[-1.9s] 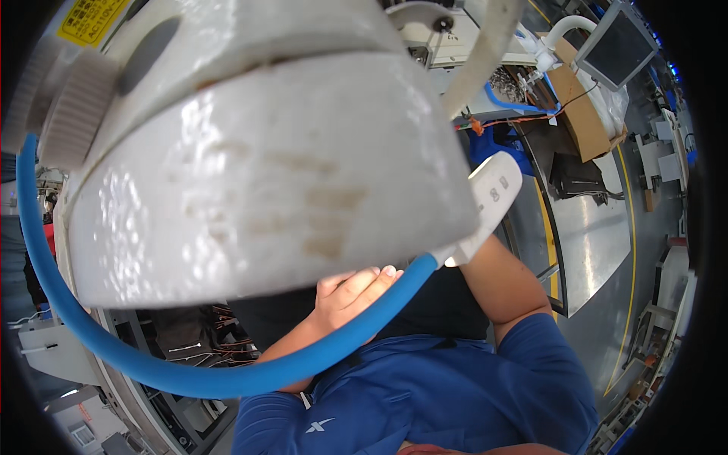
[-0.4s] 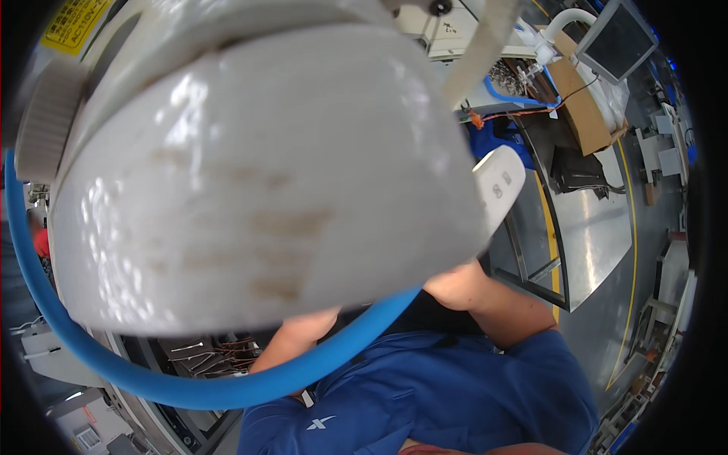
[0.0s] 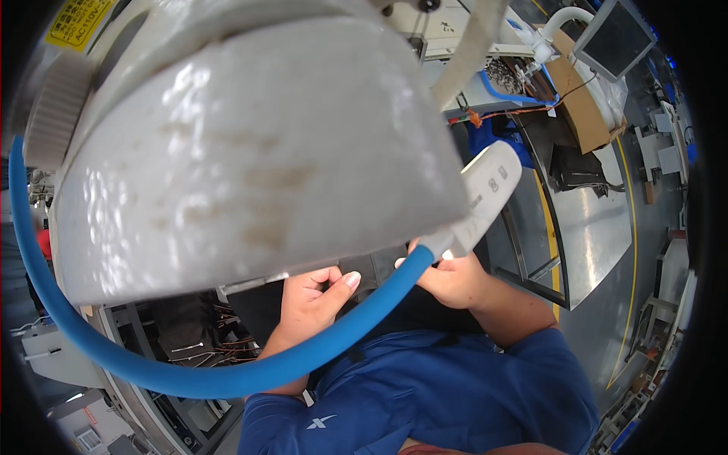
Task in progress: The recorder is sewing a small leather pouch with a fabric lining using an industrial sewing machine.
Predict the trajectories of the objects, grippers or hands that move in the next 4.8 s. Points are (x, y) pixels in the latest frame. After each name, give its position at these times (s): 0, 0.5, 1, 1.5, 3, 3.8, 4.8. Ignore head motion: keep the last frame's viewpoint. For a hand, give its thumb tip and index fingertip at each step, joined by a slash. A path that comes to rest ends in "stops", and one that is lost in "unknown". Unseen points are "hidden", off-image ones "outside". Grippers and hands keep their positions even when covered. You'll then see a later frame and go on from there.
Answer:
dark brown zippered pouch: (375, 271) (374, 274) (376, 242) (374, 244) (380, 260) (412, 242) (404, 252)
left hand: (352, 279)/(340, 296) (355, 278)/(341, 294) (375, 289)/(373, 261) (371, 289)/(368, 264) (349, 284)/(372, 275) (348, 244)/(348, 229) (338, 287)/(332, 278)
right hand: (399, 263)/(424, 272) (386, 302)/(382, 282) (394, 256)/(414, 263) (387, 244)/(414, 257) (492, 274)/(446, 219) (415, 222)/(398, 201) (423, 307)/(420, 277)

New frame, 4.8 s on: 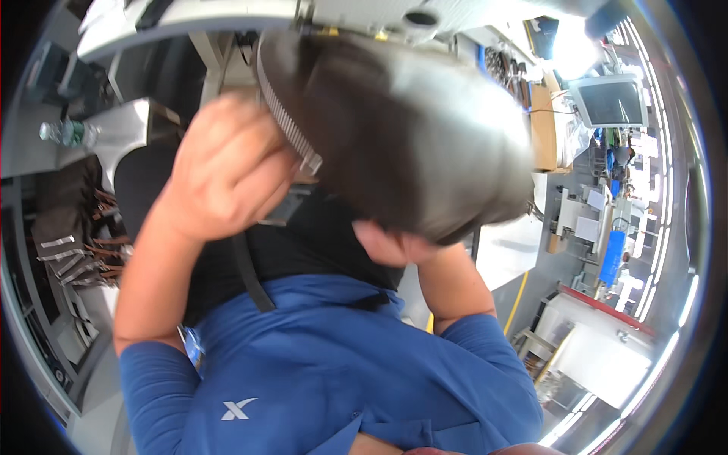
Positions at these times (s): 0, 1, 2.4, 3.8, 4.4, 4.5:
dark brown zippered pouch: (398, 131) (362, 126) (362, 126) (362, 126) (333, 116) (332, 119)
left hand: (278, 164)/(281, 143) (290, 125)/(296, 109) (297, 82)/(307, 59) (306, 116)/(326, 70) (298, 135)/(320, 92) (295, 135)/(314, 94)
right hand: (369, 224)/(373, 188) (385, 82)/(395, 61) (347, 139)/(352, 110) (348, 126)/(348, 90) (347, 137)/(346, 109) (346, 136)/(346, 109)

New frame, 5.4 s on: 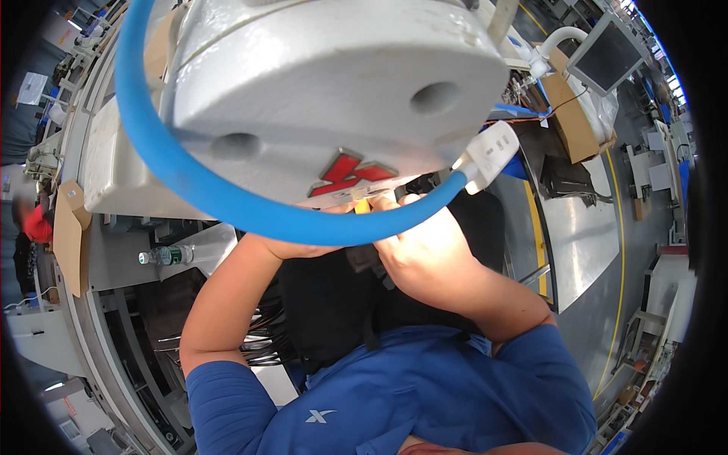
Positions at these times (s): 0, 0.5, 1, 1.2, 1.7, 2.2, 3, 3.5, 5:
dark brown zippered pouch: (364, 253) (366, 220) (361, 224) (359, 228) (360, 242) (359, 242) (349, 261) hidden (377, 213)
left hand: (339, 232)/(365, 201) (336, 219)/(338, 192) (330, 219)/(332, 188) (316, 206)/(335, 185) (337, 243)/(347, 210) (337, 239)/(347, 206) (342, 240)/(353, 207) (345, 237)/(364, 202) (334, 213)/(333, 192)
right hand: (387, 242)/(378, 215) (391, 232)/(390, 201) (387, 235)/(385, 202) (388, 239)/(385, 209) (385, 247)/(381, 218) (389, 258)/(391, 249) (385, 249)/(371, 225) (375, 254)/(365, 219) (393, 234)/(397, 197)

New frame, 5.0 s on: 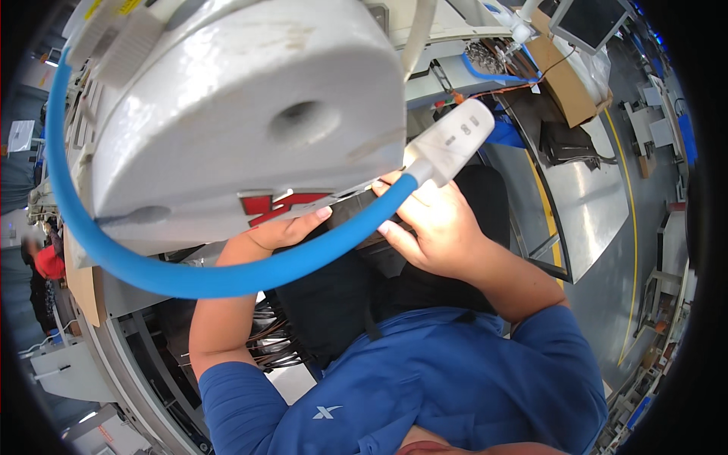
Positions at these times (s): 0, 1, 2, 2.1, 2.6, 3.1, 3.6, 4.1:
dark brown zippered pouch: (358, 212) (383, 235) (370, 296) (373, 297) (374, 304) (378, 309) (390, 323) (391, 333)
thread trimmer with orange cord: (445, 102) (445, 102) (438, 99) (434, 141) (370, 264) (366, 262) (458, 100) hidden
left hand: (324, 213)/(321, 191) (366, 251)/(352, 283) (368, 334)/(348, 350) (371, 336)/(350, 351) (375, 342)/(354, 357) (378, 348)/(356, 363) (382, 356)/(360, 367) (371, 355)/(349, 349)
right hand: (383, 228)/(381, 189) (397, 221)/(430, 229) (443, 94)/(441, 79) (450, 132)/(439, 119) (397, 246)/(367, 241) (388, 248)/(363, 241) (448, 97)/(456, 78) (396, 306)/(410, 302)

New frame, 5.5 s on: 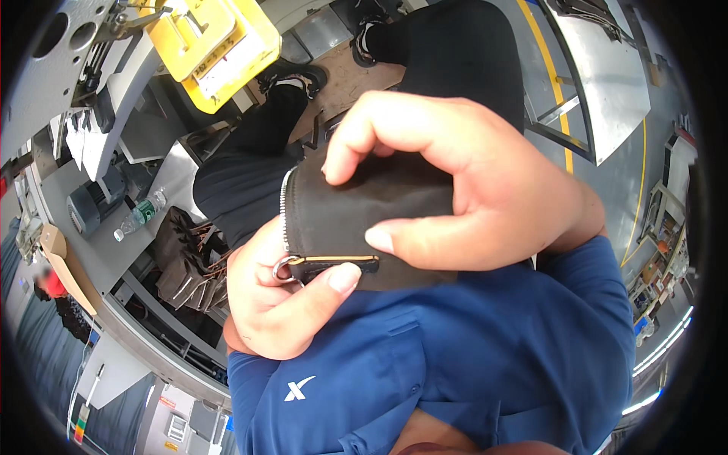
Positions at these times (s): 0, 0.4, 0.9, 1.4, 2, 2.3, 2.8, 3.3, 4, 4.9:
dark brown zippered pouch: (370, 210) (368, 216) (369, 215) (373, 214) (381, 213) (365, 205) (366, 202) (377, 209) (382, 214) (386, 213)
left hand: (344, 275)/(349, 221) (344, 276)/(353, 218) (347, 274)/(355, 217) (348, 272)/(359, 219) (356, 269)/(365, 209) (334, 272)/(314, 185) (338, 296)/(310, 193) (353, 267)/(365, 198) (360, 278)/(369, 203) (337, 291)/(333, 183)
right hand: (393, 227)/(354, 182) (390, 236)/(355, 192) (393, 232)/(354, 189) (395, 229)/(359, 188) (398, 220)/(354, 184) (459, 223)/(418, 117) (446, 208)/(432, 158) (392, 229)/(381, 183) (376, 245)/(415, 207) (430, 265)/(377, 162)

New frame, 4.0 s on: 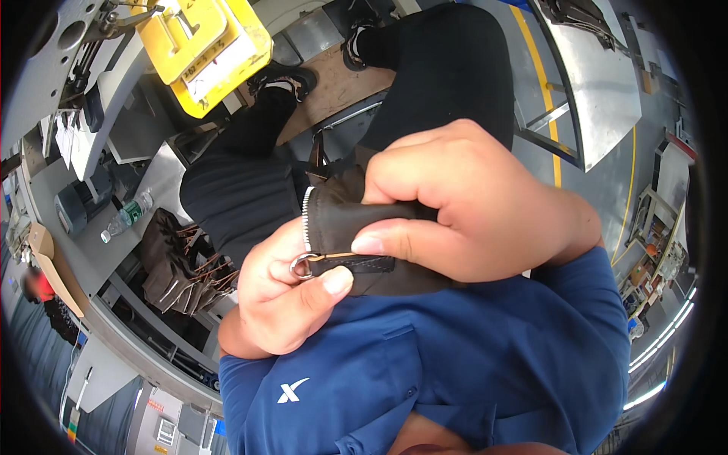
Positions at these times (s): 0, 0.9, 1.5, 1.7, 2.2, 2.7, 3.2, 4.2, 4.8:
dark brown zippered pouch: (370, 222) (374, 221) (369, 225) (352, 213) (365, 213) (386, 205) (393, 209) (377, 210) (377, 192)
left hand: (347, 287)/(357, 211) (324, 300)/(321, 189) (318, 326)/(314, 203) (319, 304)/(327, 203) (333, 289)/(354, 195) (358, 283)/(378, 190) (352, 271)/(368, 177) (361, 293)/(361, 195) (365, 265)/(342, 146)
right hand: (364, 254)/(403, 215) (419, 275)/(366, 170) (408, 285)/(380, 266) (403, 256)/(396, 257) (402, 260)/(395, 255) (423, 256)/(419, 249) (425, 254)/(452, 260) (430, 279)/(440, 276) (409, 259)/(447, 281)

